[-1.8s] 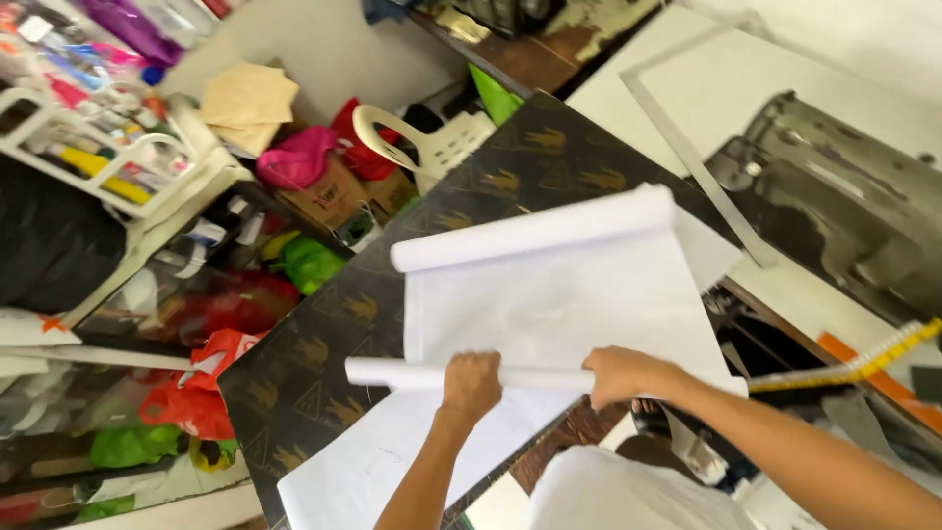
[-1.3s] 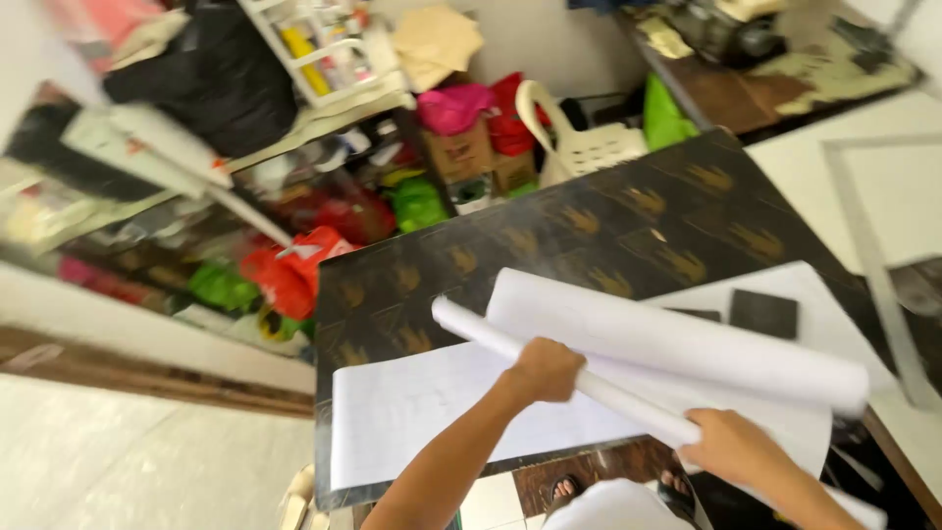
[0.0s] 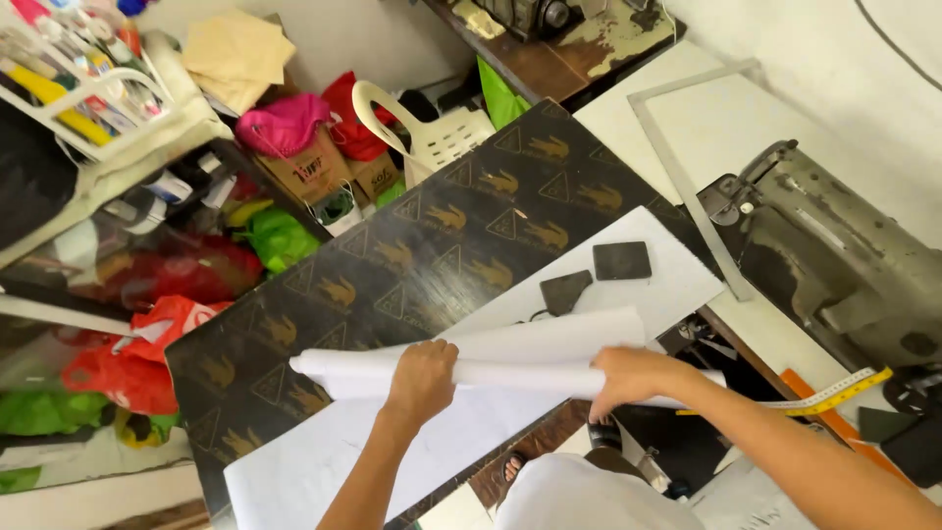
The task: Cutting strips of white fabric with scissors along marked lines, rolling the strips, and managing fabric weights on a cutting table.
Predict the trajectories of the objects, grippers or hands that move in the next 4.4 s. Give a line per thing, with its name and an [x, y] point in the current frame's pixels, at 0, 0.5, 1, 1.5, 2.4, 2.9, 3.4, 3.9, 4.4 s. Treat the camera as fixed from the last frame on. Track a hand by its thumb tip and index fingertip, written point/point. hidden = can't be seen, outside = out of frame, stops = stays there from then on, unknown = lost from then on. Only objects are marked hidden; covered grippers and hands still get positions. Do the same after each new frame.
roll of white fabric: [508, 372] [511, 376] [476, 376] [440, 416] [443, 375] [487, 394] [495, 405] [450, 399] [438, 416]
left hand: [443, 376]/[446, 368] [435, 385]/[439, 378] [429, 398]/[431, 380] [453, 426]/[449, 407] [382, 383]/[392, 388] [395, 399]/[404, 404] [390, 417]/[398, 413] [389, 414]/[393, 410] [433, 440]/[420, 424]
right hand: [598, 401]/[600, 382] [601, 391]/[600, 386] [577, 391]/[575, 367] [569, 304]/[570, 323] [596, 360]/[600, 346] [615, 408]/[621, 383] [601, 408]/[602, 396] [565, 412]/[566, 398] [602, 282]/[577, 325]

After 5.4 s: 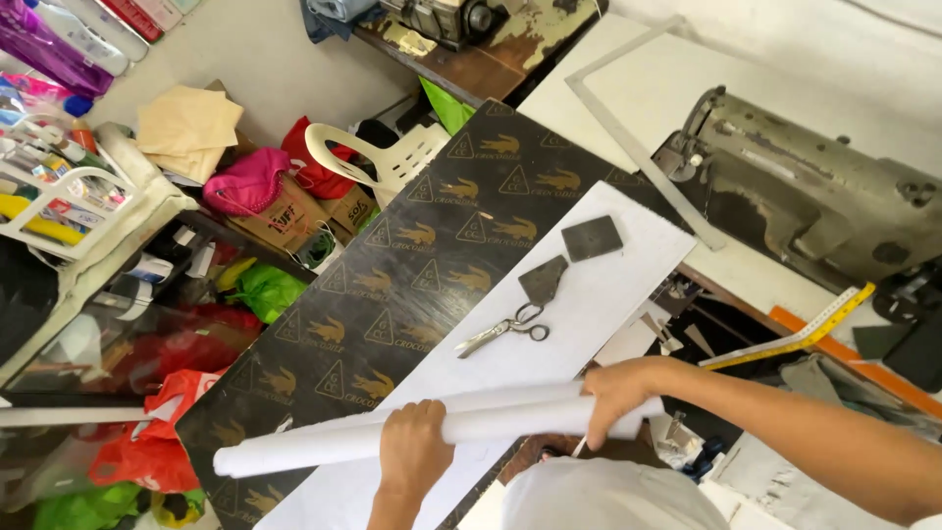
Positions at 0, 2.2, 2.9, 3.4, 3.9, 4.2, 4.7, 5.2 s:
roll of white fabric: [442, 428] [393, 326] [563, 89] [511, 10] [510, 14] hidden hidden hidden
long lined white fabric strip: [493, 375] [493, 375] [493, 375] [493, 375] [493, 375] [493, 375] [493, 375] [464, 369]
angular dark fabric weight: [543, 280] [543, 280] [543, 280] [543, 280] [543, 280] [543, 280] [540, 313] [536, 213]
left hand: [432, 443]/[439, 439] [405, 344]/[395, 332] [556, 247]/[548, 226] unknown
right hand: [591, 438]/[586, 404] [461, 265]/[518, 241] [575, 142]/[587, 138] [530, 54]/[536, 27] [518, 68]/[534, 36] [523, 218]/[512, 194] [544, 340]/[513, 300] [535, 255]/[518, 222]

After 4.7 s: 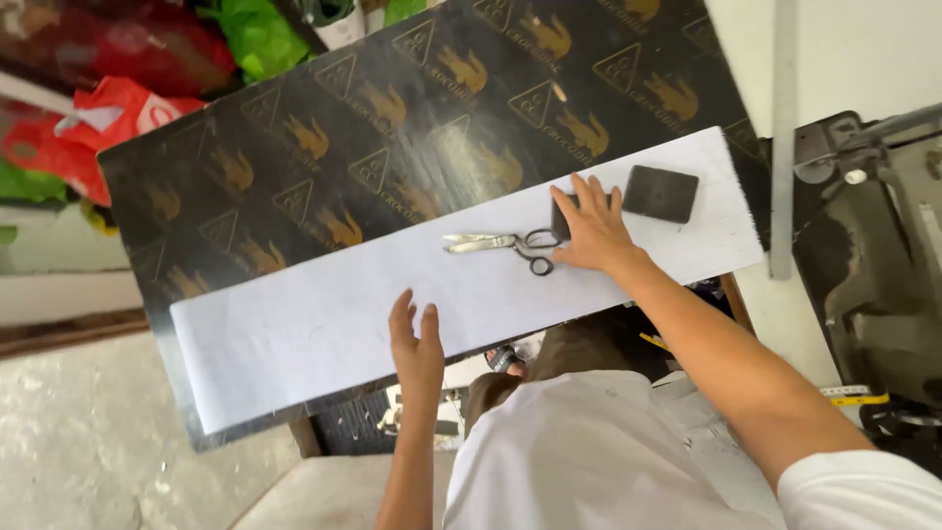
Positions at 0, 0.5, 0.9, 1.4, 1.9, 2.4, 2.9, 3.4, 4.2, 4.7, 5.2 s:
long lined white fabric strip: [464, 287] [456, 251] [415, 188] [419, 192] [403, 194] [416, 198] [443, 247] [468, 266] [473, 278] stops
rectangular dark fabric weight: [661, 194] [661, 194] [671, 170] [721, 127] [721, 127] [721, 127] hidden hidden hidden hidden hidden
angular dark fabric weight: [568, 215] [637, 91] [656, 72] [656, 72] [656, 72] hidden hidden hidden hidden hidden hidden
metal tailor scissors: [505, 243] [505, 243] [505, 243] [463, 160] [517, 255] [497, 358] [492, 384] [513, 382] [504, 372] stops
left hand: [434, 307]/[413, 291] [456, 241]/[414, 236] [431, 173]/[395, 159] [482, 211]/[448, 200] [400, 223]/[381, 196] [441, 283]/[441, 260] [443, 303]/[441, 278] [446, 301]/[437, 274] stops
right hand: [560, 252]/[551, 192] [606, 150]/[614, 94] [664, 176]/[676, 129] [488, 201]/[477, 170] [520, 282]/[524, 284] [491, 401]/[504, 406] [489, 411]/[492, 440] [498, 420]/[511, 426] [486, 410]/[501, 410] stops

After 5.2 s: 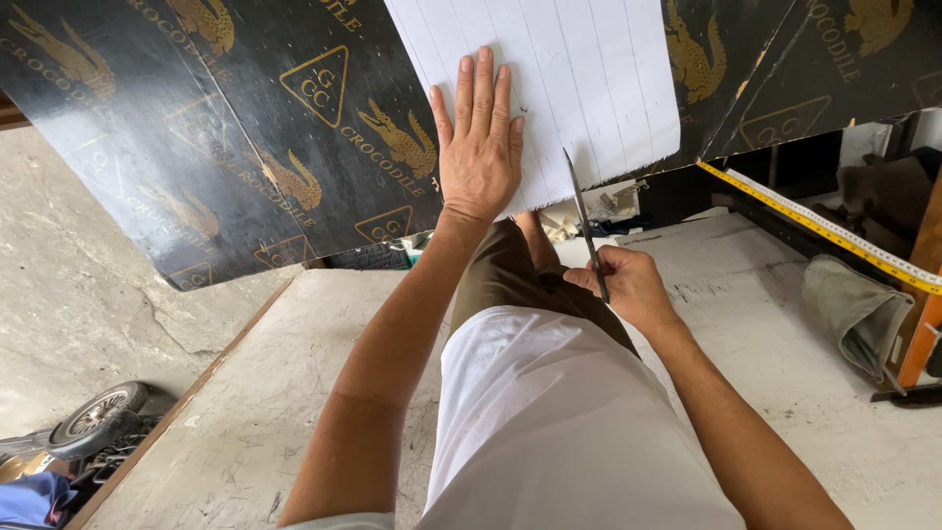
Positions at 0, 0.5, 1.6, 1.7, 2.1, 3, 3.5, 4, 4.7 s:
long lined white fabric strip: [549, 74] [549, 71] [538, 52] [540, 50] [535, 44] [529, 27] [522, 6] outside outside
metal tailor scissors: [584, 225] [584, 225] [575, 193] [575, 193] [568, 173] [559, 143] [551, 117] [544, 92] [535, 64]
right hand: [566, 276]/[590, 285] [565, 275]/[602, 296] [552, 247]/[588, 268] [551, 247]/[587, 268] [543, 227]/[578, 249] [531, 196]/[568, 222] [521, 175]/[563, 200] [515, 151]/[559, 178] [508, 121]/[547, 152]

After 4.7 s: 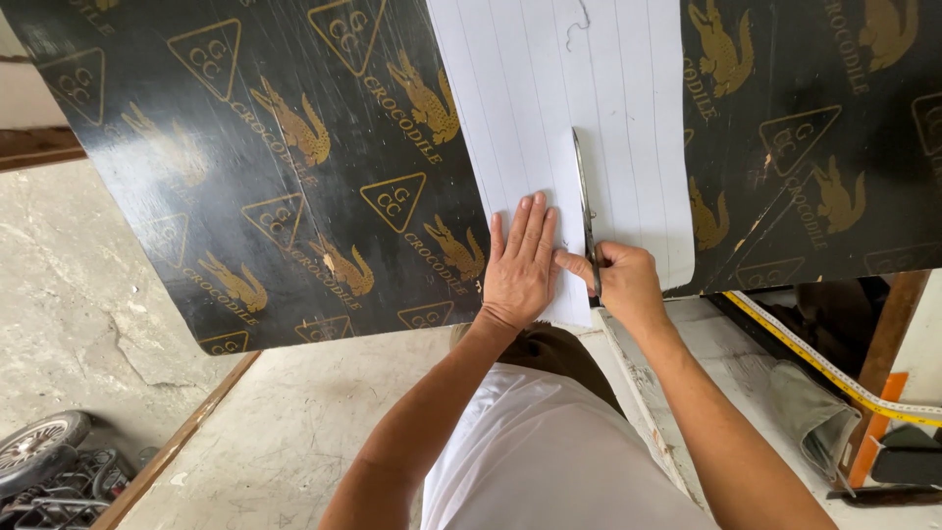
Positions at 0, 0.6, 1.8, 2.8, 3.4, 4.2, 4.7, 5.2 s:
long lined white fabric strip: [567, 118] [561, 96] [569, 115] [581, 166] [578, 164] [575, 158] [573, 149] [572, 142]
metal tailor scissors: [586, 215] [582, 190] [590, 226] [595, 274] [595, 271] [592, 263] [592, 252] [590, 239]
left hand: [561, 253]/[554, 209] [562, 253]/[554, 210] [568, 309]/[566, 267] [551, 189]/[530, 138] stops
right hand: [559, 256]/[588, 284] [558, 233]/[581, 261] [570, 269]/[588, 298] [570, 313]/[615, 336] [570, 313]/[614, 333] [566, 305]/[608, 328] [564, 295]/[605, 317] [562, 284]/[610, 306]

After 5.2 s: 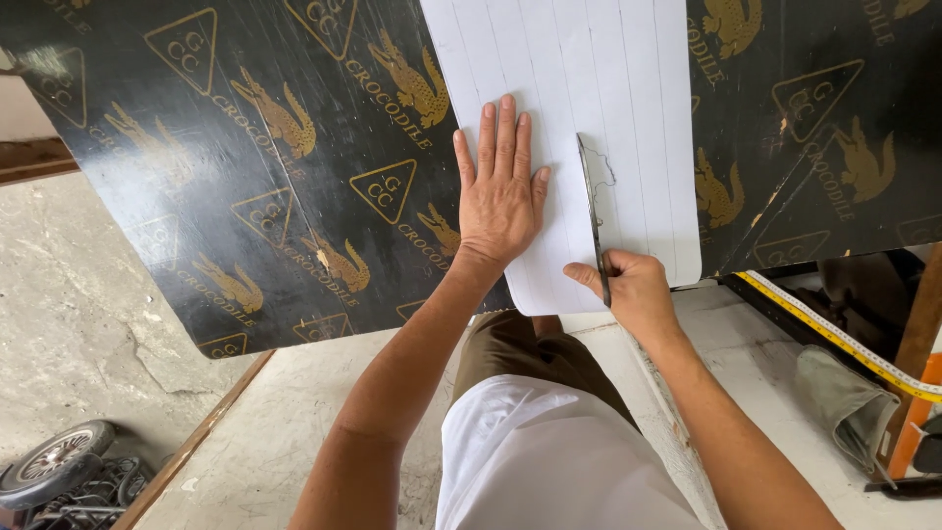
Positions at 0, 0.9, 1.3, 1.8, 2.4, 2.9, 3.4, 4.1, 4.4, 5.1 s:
long lined white fabric strip: [570, 118] [563, 93] [560, 79] [560, 72] [552, 54] [547, 45] [549, 56] [582, 103] [579, 117] [580, 113]
metal tailor scissors: [593, 221] [585, 174] [584, 163] [581, 144] [571, 105] [565, 78] [566, 81] [598, 267] [595, 249] [596, 248]
left hand: [547, 167]/[525, 114] [545, 167]/[526, 113] [546, 168]/[528, 114] [546, 169]/[527, 114] [546, 169]/[526, 114] [546, 168]/[526, 114] [552, 187]/[532, 134] [542, 120]/[518, 58] [553, 125]/[518, 58] [553, 123]/[518, 58]
right hand: [566, 270]/[618, 291] [555, 222]/[595, 252] [559, 209]/[595, 239] [552, 189]/[590, 222] [541, 155]/[577, 193] [538, 129]/[569, 169] [539, 138]/[572, 176] [578, 310]/[617, 337] [569, 294]/[605, 322] [571, 295]/[608, 323]

